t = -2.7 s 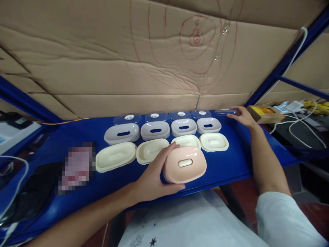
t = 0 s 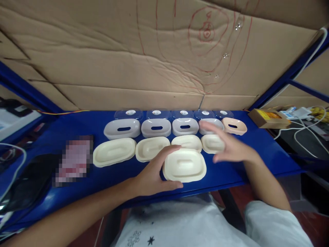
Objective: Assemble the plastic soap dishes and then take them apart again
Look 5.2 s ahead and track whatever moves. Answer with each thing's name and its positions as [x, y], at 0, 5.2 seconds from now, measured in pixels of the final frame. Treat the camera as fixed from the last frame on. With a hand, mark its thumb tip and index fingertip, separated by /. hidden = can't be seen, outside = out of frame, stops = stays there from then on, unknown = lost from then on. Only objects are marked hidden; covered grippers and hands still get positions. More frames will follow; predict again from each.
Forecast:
cream soap dish base: [185, 165] [243, 140]
lavender slotted soap tray: [122, 128] [131, 120]
left hand: [182, 188]/[180, 149] [129, 124]/[124, 109]
right hand: [212, 157]/[205, 125] [242, 148]/[242, 139]

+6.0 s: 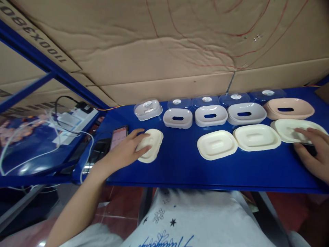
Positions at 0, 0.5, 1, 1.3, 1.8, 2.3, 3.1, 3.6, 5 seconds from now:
cream soap dish base: [150, 145] [177, 160] [177, 139] [181, 144] [178, 147] [180, 156] [181, 151] [177, 153] hidden
cream soap dish base: [217, 145] [217, 145] [211, 140] [206, 140] stops
lavender slotted soap tray: [178, 118] [178, 118] [178, 118] [178, 118] [178, 121] [182, 144] [182, 140] [178, 141] [172, 127]
clear lid with sticker: [179, 104] [179, 104] [179, 104] [179, 104] [179, 104] [179, 104] [179, 104] [178, 104] [170, 123]
left hand: [153, 146]/[151, 137] [160, 158]/[174, 152] [175, 150]/[171, 144] [177, 160]/[176, 149] [169, 135]/[165, 115] [178, 159]/[183, 136] [179, 154]/[183, 136] [172, 155]/[177, 131] [172, 140]/[164, 111]

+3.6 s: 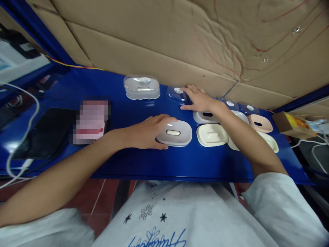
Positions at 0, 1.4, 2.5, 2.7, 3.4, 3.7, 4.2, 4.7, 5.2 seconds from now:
cream soap dish base: [212, 135] [212, 135] [212, 135] [212, 135] [192, 139] [185, 146] [184, 148] [184, 149] [188, 150]
lavender slotted soap tray: [174, 133] [169, 117] [172, 93] stops
lavender slotted soap tray: [206, 116] [206, 116] [206, 116] [206, 116] [203, 117] [185, 133] [185, 135] stops
clear lid with sticker: [178, 94] [170, 112] [172, 88] stops
left hand: [167, 147]/[177, 122] [169, 130]/[166, 97] [159, 116]/[156, 102] [169, 126]/[171, 113] [170, 146]/[175, 137] [172, 145]/[181, 122] [173, 147]/[182, 128] [174, 148]/[183, 130] [173, 147]/[183, 131]
right hand: [180, 110]/[180, 90] [176, 126]/[172, 110] [186, 96]/[182, 89] [202, 122]/[203, 127] [204, 126]/[201, 120] [188, 149]/[183, 141] [186, 149]/[180, 143] [184, 155]/[180, 145] [205, 116]/[209, 102]

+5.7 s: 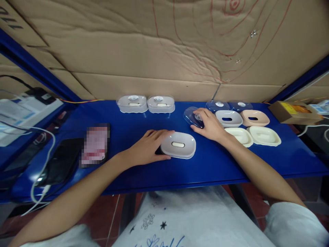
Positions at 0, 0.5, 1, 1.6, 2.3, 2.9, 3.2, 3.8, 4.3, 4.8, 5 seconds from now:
cream soap dish base: [240, 137] [240, 137] [240, 137] [240, 137] [240, 137] [240, 137] [240, 137] [181, 146] [178, 151] stops
lavender slotted soap tray: [178, 145] [177, 144] [178, 145] [179, 144] [190, 114] [190, 107] stops
lavender slotted soap tray: [229, 119] [229, 119] [229, 119] [229, 119] [229, 119] [229, 119] [229, 119] [226, 118] [196, 130] [178, 140] [178, 140]
clear lid with sticker: [195, 117] [177, 140] [178, 141] [179, 140] [190, 110] [191, 102] stops
left hand: [170, 156]/[174, 132] [171, 155]/[171, 124] [173, 157]/[173, 127] [173, 156]/[175, 127] [172, 152]/[178, 132] [171, 152]/[178, 137] [171, 152]/[178, 138] [172, 158]/[180, 144] [169, 160]/[177, 138] [176, 156]/[169, 123] [173, 157]/[171, 124]
right hand: [192, 126]/[192, 114] [180, 158]/[173, 142] [181, 158]/[170, 144] [184, 154]/[176, 143] [194, 129]/[191, 116] [193, 125]/[191, 119] [220, 119]/[225, 127] [218, 127]/[217, 117] [202, 142]/[197, 123] [186, 155]/[181, 138] [186, 154]/[181, 137]

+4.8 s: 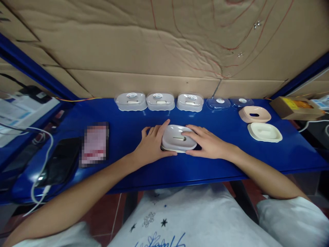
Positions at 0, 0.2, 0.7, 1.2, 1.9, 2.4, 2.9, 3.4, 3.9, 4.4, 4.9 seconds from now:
clear lid with sticker: [218, 103] [218, 103] [218, 103] [218, 103] [218, 103] [218, 103] [218, 104] [206, 126] [204, 124] [193, 128] [179, 134]
left hand: [177, 154]/[170, 121] [174, 155]/[171, 122] [171, 152]/[174, 128] [171, 151]/[174, 127] [170, 149]/[174, 130] [168, 146]/[171, 128] [169, 148]/[174, 132] [169, 148]/[174, 133] [169, 148]/[171, 126] [170, 148]/[168, 120] [170, 150]/[170, 122]
right hand: [187, 153]/[181, 135] [187, 152]/[181, 135] [184, 153]/[180, 136] [186, 151]/[180, 136] [191, 146]/[183, 137] [190, 143]/[179, 135] [216, 110]/[221, 98] [201, 136]/[199, 119] [205, 135]/[205, 115] [197, 143]/[193, 118] [185, 150]/[179, 125]

